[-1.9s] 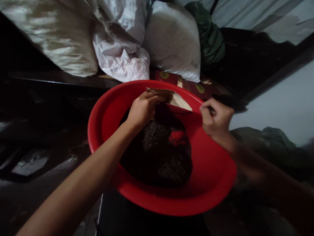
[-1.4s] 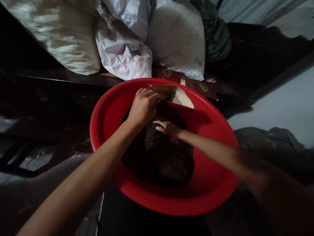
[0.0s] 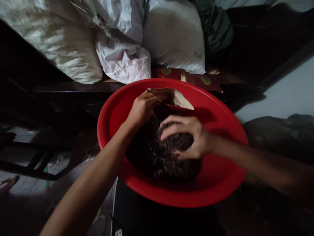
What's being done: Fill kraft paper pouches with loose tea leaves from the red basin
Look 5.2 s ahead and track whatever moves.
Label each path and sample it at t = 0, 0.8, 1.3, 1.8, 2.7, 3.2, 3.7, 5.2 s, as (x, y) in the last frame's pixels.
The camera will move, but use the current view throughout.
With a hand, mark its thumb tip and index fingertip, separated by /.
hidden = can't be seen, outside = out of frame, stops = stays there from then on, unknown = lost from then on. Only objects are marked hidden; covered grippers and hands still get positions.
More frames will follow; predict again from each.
red kraft paper pouch: (170, 103) (171, 107) (172, 107) (172, 107) (167, 111) (166, 112) (166, 111) (171, 113)
dark loose tea leaves: (178, 140) (166, 147) (166, 147) (165, 165) (165, 150) stops
right hand: (169, 152)/(160, 140) (190, 137)/(187, 134) (157, 173)/(156, 148) (162, 177)/(152, 165) (172, 108)/(170, 103) (167, 105)/(173, 105) (171, 110)/(173, 100) (168, 158)/(165, 158)

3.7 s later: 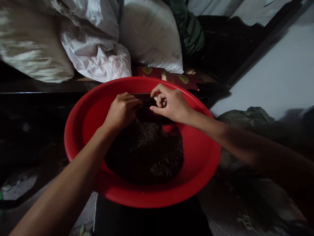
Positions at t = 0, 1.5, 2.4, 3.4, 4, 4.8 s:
red kraft paper pouch: (146, 109) (151, 111) (152, 98) (148, 103) (154, 103) (152, 103)
dark loose tea leaves: (146, 149) (146, 149) (136, 166) (149, 155) stops
left hand: (141, 103)/(144, 107) (141, 104)/(143, 106) (137, 101)/(143, 103) (138, 101)/(142, 104) (141, 102)/(140, 93) (141, 99)/(143, 99)
right hand: (151, 108)/(151, 97) (152, 157)/(150, 158) (132, 180)/(125, 166) (154, 103)/(146, 100) (180, 98)/(170, 100) (154, 78)/(154, 80)

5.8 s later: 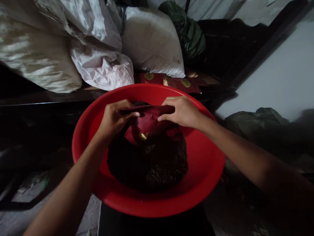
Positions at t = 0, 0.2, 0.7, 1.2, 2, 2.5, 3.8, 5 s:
red kraft paper pouch: (148, 123) (148, 120) (149, 122) (149, 122) (150, 123) (151, 123) (154, 123) (159, 126)
left hand: (141, 113)/(137, 115) (140, 107)/(136, 112) (141, 111)/(139, 111) (138, 112)/(134, 113) (129, 110)/(131, 110) (129, 110)/(126, 112) (140, 113)/(141, 117) (157, 107)/(154, 114)
right hand: (156, 118)/(159, 110) (157, 109)/(160, 107) (146, 112)/(143, 102) (155, 107)/(158, 110) (134, 108)/(133, 109) (137, 107)/(135, 105) (168, 103)/(165, 109) (167, 110)/(163, 111)

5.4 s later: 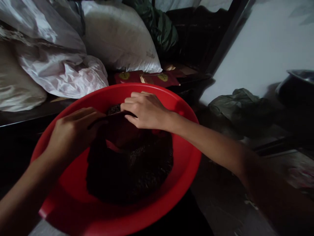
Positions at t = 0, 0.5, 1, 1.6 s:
red kraft paper pouch: (123, 132) (122, 138) (116, 142) (120, 139)
left hand: (108, 119)/(109, 120) (100, 124)/(103, 125) (92, 133)/(92, 142) (83, 140)/(82, 149)
right hand: (130, 112)/(126, 114) (119, 117)/(113, 122) (115, 125)/(113, 128) (141, 126)/(154, 122)

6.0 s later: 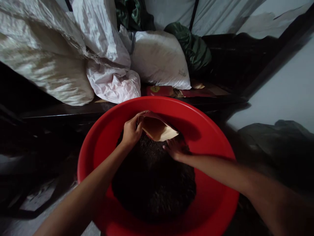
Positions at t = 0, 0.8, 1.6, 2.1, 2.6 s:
red kraft paper pouch: (158, 128) (157, 128) (151, 121) (157, 128) (156, 127)
dark loose tea leaves: (155, 178) (151, 170) (152, 182) stops
left hand: (143, 117)/(147, 112) (142, 116)/(146, 114) (150, 129)/(161, 127) (142, 122)/(152, 117) (142, 121)/(154, 116)
right hand: (162, 144)/(163, 136) (149, 180)/(141, 169) (159, 130)/(156, 132) (149, 175)/(146, 170) unknown

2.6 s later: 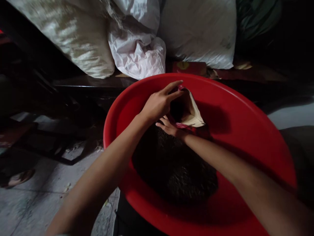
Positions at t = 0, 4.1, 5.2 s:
red kraft paper pouch: (185, 110) (186, 103) (183, 108)
left hand: (168, 100)/(184, 95) (172, 108)/(186, 95) (166, 104)/(180, 95)

